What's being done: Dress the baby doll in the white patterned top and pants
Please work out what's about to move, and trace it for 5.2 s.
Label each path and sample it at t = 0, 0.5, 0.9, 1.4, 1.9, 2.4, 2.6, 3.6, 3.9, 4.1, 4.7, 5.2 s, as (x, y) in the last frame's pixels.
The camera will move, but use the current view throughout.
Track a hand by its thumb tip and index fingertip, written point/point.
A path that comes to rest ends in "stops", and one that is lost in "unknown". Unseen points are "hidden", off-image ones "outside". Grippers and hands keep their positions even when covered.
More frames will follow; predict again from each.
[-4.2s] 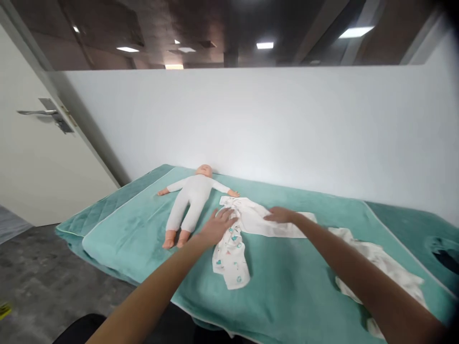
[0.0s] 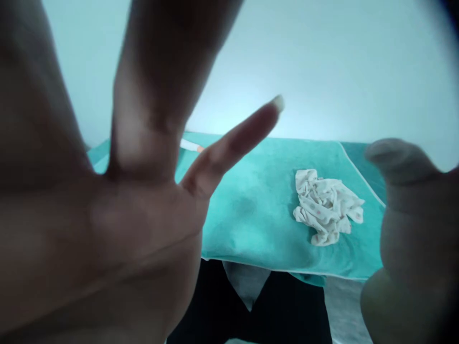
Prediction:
white patterned baby top: (326, 215) (326, 215) (326, 215) (326, 215) (326, 215) (326, 215) (326, 215) hidden (259, 173) (228, 172) (238, 182) (235, 199)
white patterned baby pants: (325, 199) (325, 199) (325, 199) (326, 193) (318, 177) (206, 185) (214, 186) (318, 187) (325, 203) (331, 216) stops

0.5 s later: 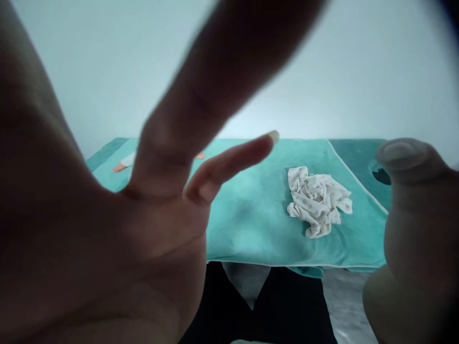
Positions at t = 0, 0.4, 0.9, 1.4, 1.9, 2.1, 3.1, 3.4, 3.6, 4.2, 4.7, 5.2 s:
white patterned baby top: (319, 208) (319, 208) (319, 208) (319, 208) (319, 208) (319, 208) (449, 176) (250, 177) (222, 177) (234, 186) (231, 203) (214, 223)
white patterned baby pants: (318, 194) (318, 194) (317, 191) (305, 177) (202, 191) (210, 191) (308, 186) (316, 201) (322, 213) stops

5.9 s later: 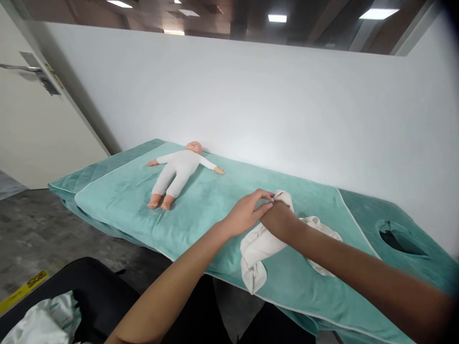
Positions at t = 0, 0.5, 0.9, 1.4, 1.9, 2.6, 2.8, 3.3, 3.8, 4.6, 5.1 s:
white patterned baby top: (262, 244) (263, 214) (261, 191) (254, 190) (256, 187) (256, 203) (251, 205) (250, 196) (253, 198) stops
left hand: (271, 204)/(273, 202) (254, 189)/(261, 185) (237, 160)/(241, 161) (231, 164)/(227, 168) (216, 156)/(217, 153) (213, 168)/(211, 167) unknown
right hand: (261, 216)/(259, 220) (266, 184)/(264, 183) (286, 170)/(283, 166) (290, 183)/(290, 188) (300, 184)/(302, 186) (297, 194)/(302, 201) (285, 194)/(292, 201) (276, 191)/(281, 194) (294, 204)/(294, 206) (276, 216)/(275, 212) (279, 223)/(274, 222)

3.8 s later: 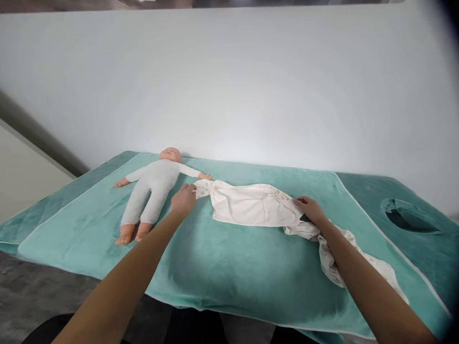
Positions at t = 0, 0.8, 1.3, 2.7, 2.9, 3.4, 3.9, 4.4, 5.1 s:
left hand: (192, 192)/(195, 189) (232, 219)/(239, 216) (230, 224)/(235, 224) (215, 203)/(215, 192) (221, 217)/(216, 203) (241, 236)/(247, 228) (245, 238)/(243, 239) (248, 231)/(246, 232) (257, 189)/(258, 191)
right hand: (294, 200)/(295, 203) (277, 221)/(276, 216) (282, 229)/(276, 229) (231, 187)/(230, 182) (229, 196)/(231, 188) (252, 196)/(258, 191) (255, 193)/(253, 191) (288, 218)/(290, 220) unknown

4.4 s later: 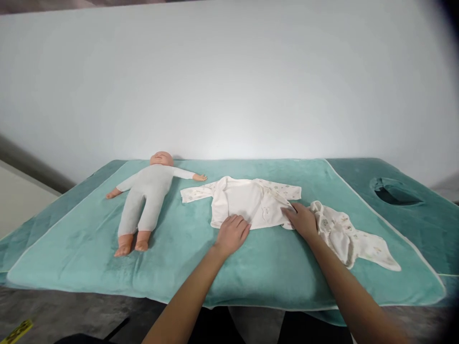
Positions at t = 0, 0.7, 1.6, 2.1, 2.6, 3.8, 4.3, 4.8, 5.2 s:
left hand: (248, 226)/(247, 227) (253, 184)/(254, 185) (264, 202)/(264, 199) (273, 210)/(275, 196) (266, 206)/(266, 203) (281, 234)/(280, 230) (255, 225)/(259, 221) (216, 224)/(221, 216) (213, 224)/(217, 216)

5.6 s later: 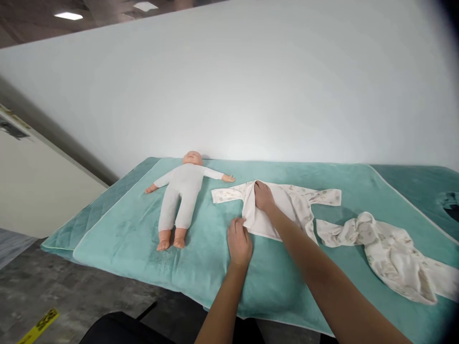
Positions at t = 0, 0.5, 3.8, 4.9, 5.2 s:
baby doll: (184, 187) (184, 187) hidden (293, 215) (291, 214)
white patterned baby top: (276, 209) (276, 208) (253, 207) (254, 211) (255, 211)

